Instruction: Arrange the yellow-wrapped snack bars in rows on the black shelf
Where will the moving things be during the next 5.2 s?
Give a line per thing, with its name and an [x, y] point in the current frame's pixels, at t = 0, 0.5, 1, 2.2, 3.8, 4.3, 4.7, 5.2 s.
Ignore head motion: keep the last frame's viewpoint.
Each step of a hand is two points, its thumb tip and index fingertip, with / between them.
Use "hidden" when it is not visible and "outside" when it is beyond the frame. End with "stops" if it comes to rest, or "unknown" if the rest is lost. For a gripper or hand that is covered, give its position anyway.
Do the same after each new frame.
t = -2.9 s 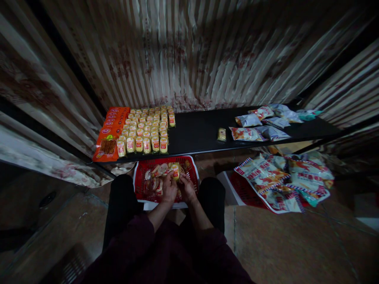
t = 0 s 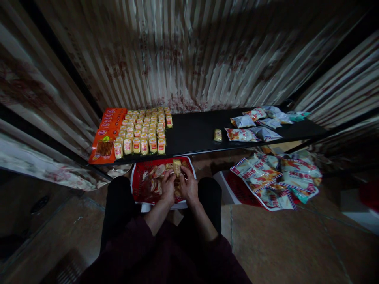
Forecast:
yellow-wrapped snack bar: [177, 167] [182, 165] [183, 165] [183, 145] [173, 124] stops
right hand: [182, 174]/[180, 167] [184, 172]/[183, 167] [181, 172]/[182, 166] [183, 150]/[184, 144] [176, 128]/[175, 125] [174, 129]/[173, 125] stops

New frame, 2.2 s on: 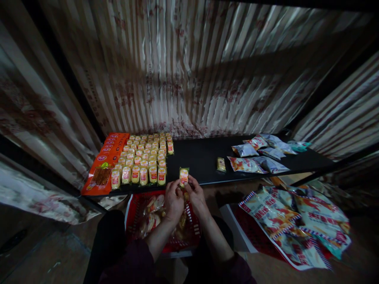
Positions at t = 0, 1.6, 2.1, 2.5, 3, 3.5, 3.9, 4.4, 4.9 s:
yellow-wrapped snack bar: [184, 177] [174, 151] [172, 150] stops
left hand: [178, 190]/[181, 180] [179, 155]/[182, 150] [184, 155]/[184, 149] [181, 157]/[181, 150] [182, 156]/[182, 150] [181, 156]/[181, 150] [181, 157]/[181, 150] [182, 157]/[183, 150] [177, 157]/[173, 152]
right hand: [184, 183]/[185, 176] [176, 156]/[175, 152] [175, 156]/[173, 152] [175, 157]/[173, 150] [175, 156]/[172, 150] [175, 156]/[172, 150] [175, 157]/[173, 150] [176, 155]/[175, 150] [181, 144]/[178, 143]

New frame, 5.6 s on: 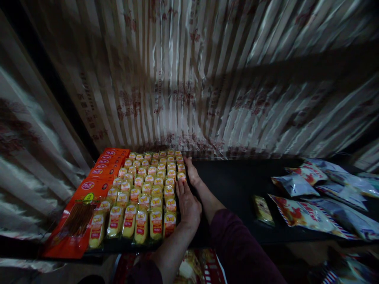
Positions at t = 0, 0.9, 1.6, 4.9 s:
left hand: [189, 198]/[184, 182] [189, 199]/[185, 183] [199, 223]/[197, 209] unknown
right hand: [190, 156]/[182, 157] [193, 162]/[188, 161] [198, 187]/[193, 182] outside

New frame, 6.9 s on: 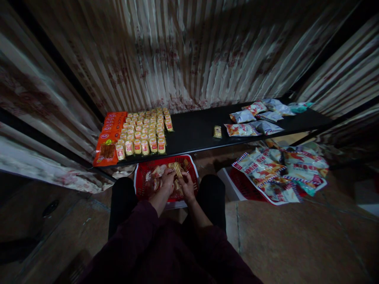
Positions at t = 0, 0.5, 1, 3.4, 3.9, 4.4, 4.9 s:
yellow-wrapped snack bar: [178, 170] [177, 176] [175, 178] [179, 173] [181, 171] [185, 161] [181, 143]
right hand: [179, 177]/[181, 174] [176, 179]/[178, 175] [177, 179]/[178, 174] [185, 178]/[184, 175] [185, 177]/[185, 174] [188, 168]/[188, 165] [184, 150]/[184, 149]

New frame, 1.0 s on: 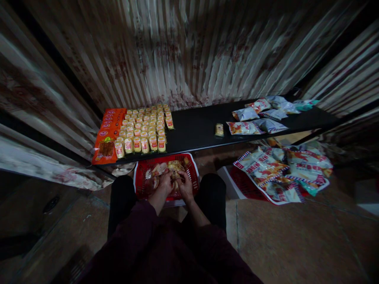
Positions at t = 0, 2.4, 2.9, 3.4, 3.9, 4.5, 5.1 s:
yellow-wrapped snack bar: [175, 177] [179, 172] [181, 170] [186, 160] [182, 142] [175, 128] [173, 125]
right hand: [178, 178]/[178, 173] [186, 176]/[185, 173] [186, 176]/[185, 172] [188, 167]/[189, 164] [185, 148]/[185, 147] [179, 137]/[180, 132] [177, 133]/[175, 128]

